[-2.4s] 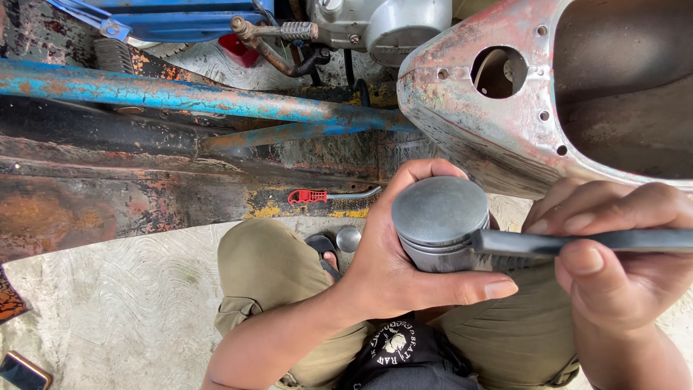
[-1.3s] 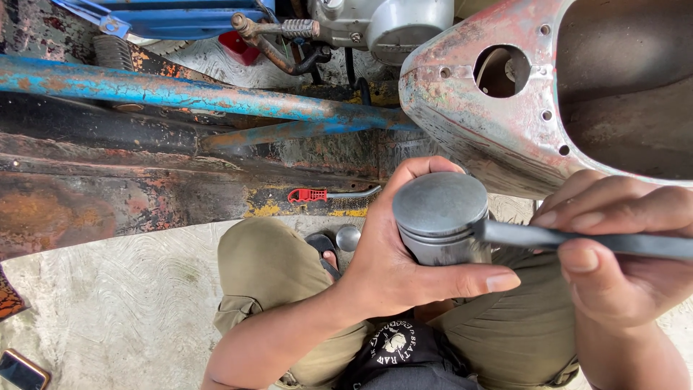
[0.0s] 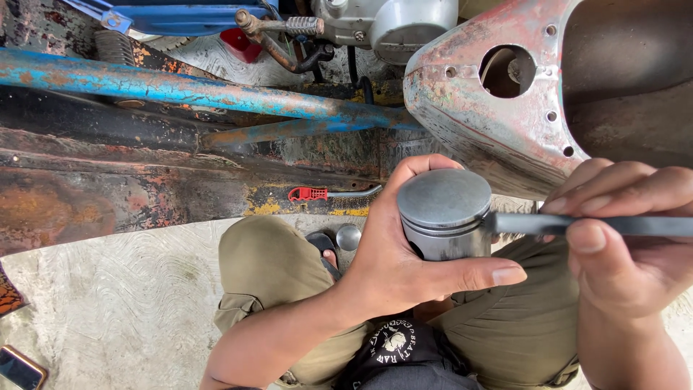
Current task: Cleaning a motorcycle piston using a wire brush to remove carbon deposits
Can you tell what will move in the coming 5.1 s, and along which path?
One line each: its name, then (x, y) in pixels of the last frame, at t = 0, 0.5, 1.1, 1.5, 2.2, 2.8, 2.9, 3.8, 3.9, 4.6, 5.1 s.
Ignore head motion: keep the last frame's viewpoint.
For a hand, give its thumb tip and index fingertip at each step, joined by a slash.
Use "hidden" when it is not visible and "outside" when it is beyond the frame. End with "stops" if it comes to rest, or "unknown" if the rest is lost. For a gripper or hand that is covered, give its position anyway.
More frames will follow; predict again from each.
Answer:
silver metal piston: (445, 212) (444, 212) (442, 195) (431, 184) (436, 192) (431, 199) (432, 198) (436, 199) (439, 202) (437, 211) (437, 209)
black-handled wire brush: (587, 225) (576, 239) (603, 192) (562, 209) (582, 214) (602, 194) (583, 211) (576, 219) (594, 212) (617, 200) (604, 209)
left hand: (509, 277)/(461, 178) (508, 269)/(457, 177) (495, 239)/(446, 158) (473, 221)/(432, 152) (462, 237)/(444, 150) (465, 237)/(443, 160) (461, 242)/(442, 157) (470, 240)/(445, 156) (474, 241)/(447, 159) (478, 250)/(460, 175) (474, 244)/(452, 168)
right hand: (582, 224)/(603, 214) (557, 237)/(574, 227) (601, 198)/(624, 172) (518, 215)/(560, 184) (557, 228)/(596, 184) (596, 204)/(629, 169) (572, 220)/(603, 189) (557, 226)/(595, 203) (578, 216)/(617, 195) (608, 205)/(647, 177) (590, 221)/(626, 194)

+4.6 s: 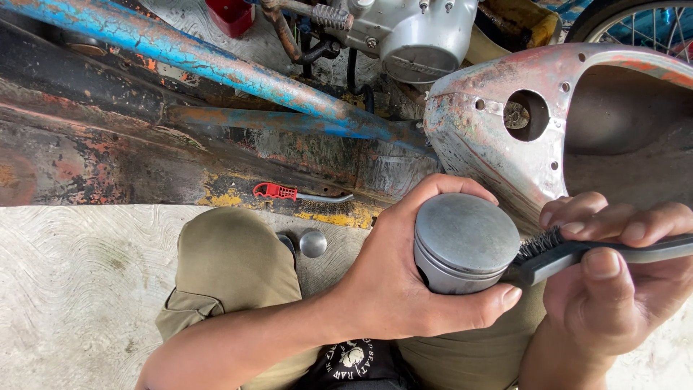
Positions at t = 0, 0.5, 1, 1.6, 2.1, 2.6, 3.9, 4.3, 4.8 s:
black-handled wire brush: (609, 252) (601, 260) (593, 269) (580, 287) (615, 252) (589, 276) (596, 265) (602, 264) (613, 245)
left hand: (511, 291)/(491, 209) (502, 283)/(484, 200) (493, 286)/(480, 196) (493, 285)/(479, 196) (511, 297)/(494, 214) (490, 289)/(476, 194) (505, 296)/(482, 200) (494, 296)/(485, 201) (508, 293)/(485, 200)
right hand: (603, 257)/(635, 236) (590, 270)/(618, 249) (581, 279)/(612, 259) (561, 297)/(609, 275) (608, 261)/(636, 236) (574, 280)/(609, 264) (571, 278)/(591, 252) (587, 276)/(612, 251) (604, 254)/(631, 231)

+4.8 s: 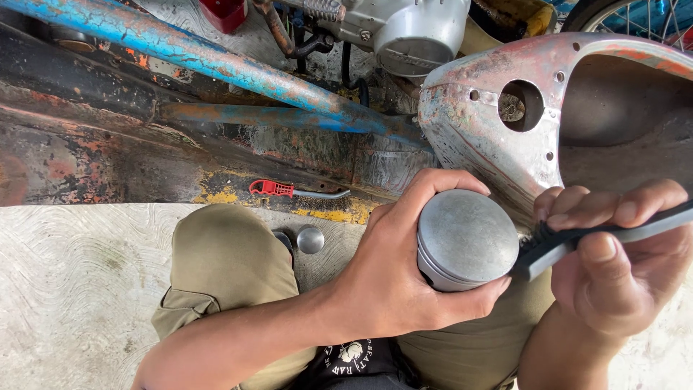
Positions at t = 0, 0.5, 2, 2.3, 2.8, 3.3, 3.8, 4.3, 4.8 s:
silver metal piston: (467, 239) (459, 237) (457, 227) (458, 234) (458, 237) (455, 229) (453, 222) (451, 214) (482, 234)
black-handled wire brush: (609, 233) (602, 237) (589, 261) (599, 251) (604, 243) (587, 258) (561, 286) (593, 249) (622, 241)
left hand: (503, 282)/(480, 190) (501, 278)/(477, 195) (483, 273)/(467, 184) (497, 280)/(474, 190) (502, 278)/(479, 198) (487, 276)/(465, 184) (488, 266)/(457, 176) (496, 254)/(460, 172) (509, 306)/(480, 191)
right hand: (599, 242)/(626, 219) (590, 245)/(617, 224) (577, 266)/(617, 250) (593, 254)/(627, 236) (595, 252)/(627, 230) (575, 260)/(609, 243) (532, 279)/(584, 275) (581, 249)/(634, 254) (631, 251)/(639, 226)

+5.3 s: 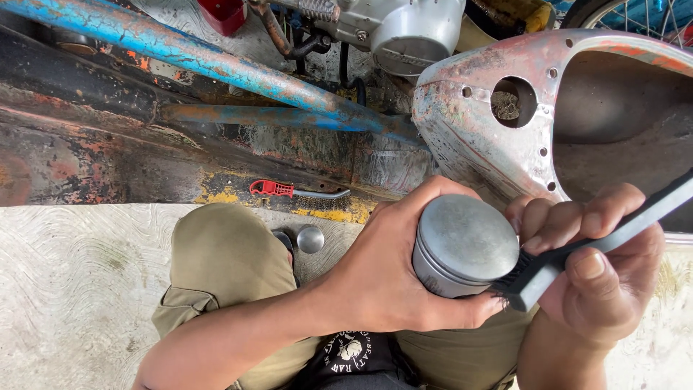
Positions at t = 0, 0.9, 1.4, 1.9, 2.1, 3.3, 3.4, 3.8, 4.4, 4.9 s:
silver metal piston: (465, 245) (458, 239) (458, 221) (458, 225) (457, 227) (459, 234) (458, 234) (450, 223) (451, 219) (452, 213)
black-handled wire brush: (599, 246) (597, 252) (551, 296) (590, 264) (581, 258) (596, 244) (595, 244) (581, 256) (584, 264) (559, 285)
left hand: (495, 298)/(485, 214) (497, 288)/(477, 213) (491, 271)/(457, 183) (490, 262)/(461, 189) (487, 265)/(457, 185) (495, 280)/(465, 204) (495, 279)/(465, 203) (478, 272)/(449, 189) (479, 263)/(446, 177) (466, 257)/(439, 169)
right hand: (583, 260)/(590, 232) (595, 262)/(611, 237) (523, 289)/(579, 287) (572, 279)/(593, 250) (563, 266)/(577, 240) (593, 255)/(621, 231) (593, 253)/(619, 230) (572, 264)/(610, 247) (583, 266)/(620, 261) (542, 282)/(593, 284)

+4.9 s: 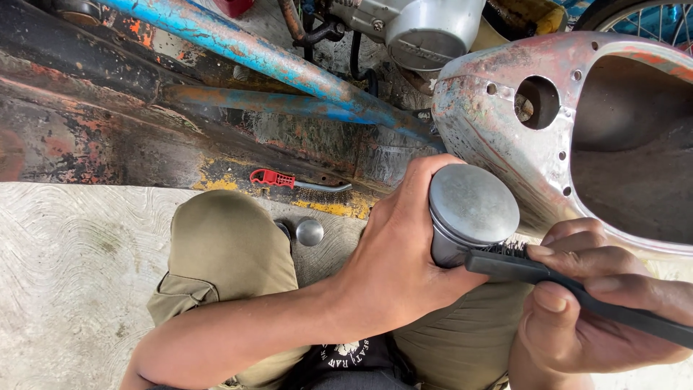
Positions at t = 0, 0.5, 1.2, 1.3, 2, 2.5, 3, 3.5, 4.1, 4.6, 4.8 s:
silver metal piston: (472, 214) (493, 242) (499, 255) (506, 255) (489, 244) (486, 237) (482, 230) (485, 232) (480, 229) (488, 241) (483, 236)
black-handled wire brush: (577, 292) (632, 254) (639, 246) (646, 247) (634, 263) (634, 263) (610, 282) (619, 273) (615, 271) (623, 275) (607, 287)
left hand: (485, 260)/(462, 168) (528, 311)/(492, 189) (524, 315)/(517, 220) (529, 326)/(516, 219) (537, 327)/(512, 212) (537, 327)/(500, 199) (533, 303)/(483, 190) (535, 316)/(484, 188) (521, 290)/(480, 178) (509, 295)/(493, 190) (496, 291)/(485, 185)
right hand: (560, 289)/(612, 293) (661, 255)/(657, 236) (657, 256)/(659, 232) (667, 255)/(662, 232) (641, 274)/(654, 253) (643, 274)/(659, 254) (602, 289)/(638, 277) (620, 274)/(652, 267) (607, 277)/(632, 258) (622, 282)/(651, 263) (594, 295)/(628, 273)

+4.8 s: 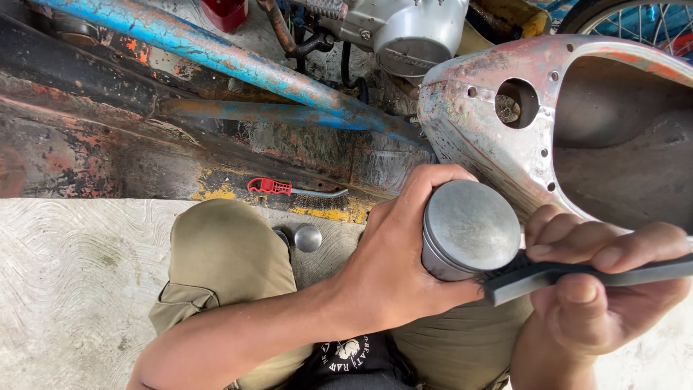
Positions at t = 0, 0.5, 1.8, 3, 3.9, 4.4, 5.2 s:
black-handled wire brush: (590, 275) (603, 267) (580, 278) (592, 281) (611, 250) (597, 266) (613, 254)
left hand: (485, 283)/(470, 182) (490, 278)/(466, 181) (490, 271)/(464, 180) (495, 284)/(471, 183) (507, 275)/(471, 183) (491, 275)/(469, 181) (507, 276)/(472, 184)
right hand: (578, 284)/(610, 261) (597, 272)/(628, 256) (563, 277)/(596, 261) (574, 282)/(609, 265) (602, 249)/(627, 237) (582, 262)/(609, 249) (606, 252)/(628, 241)

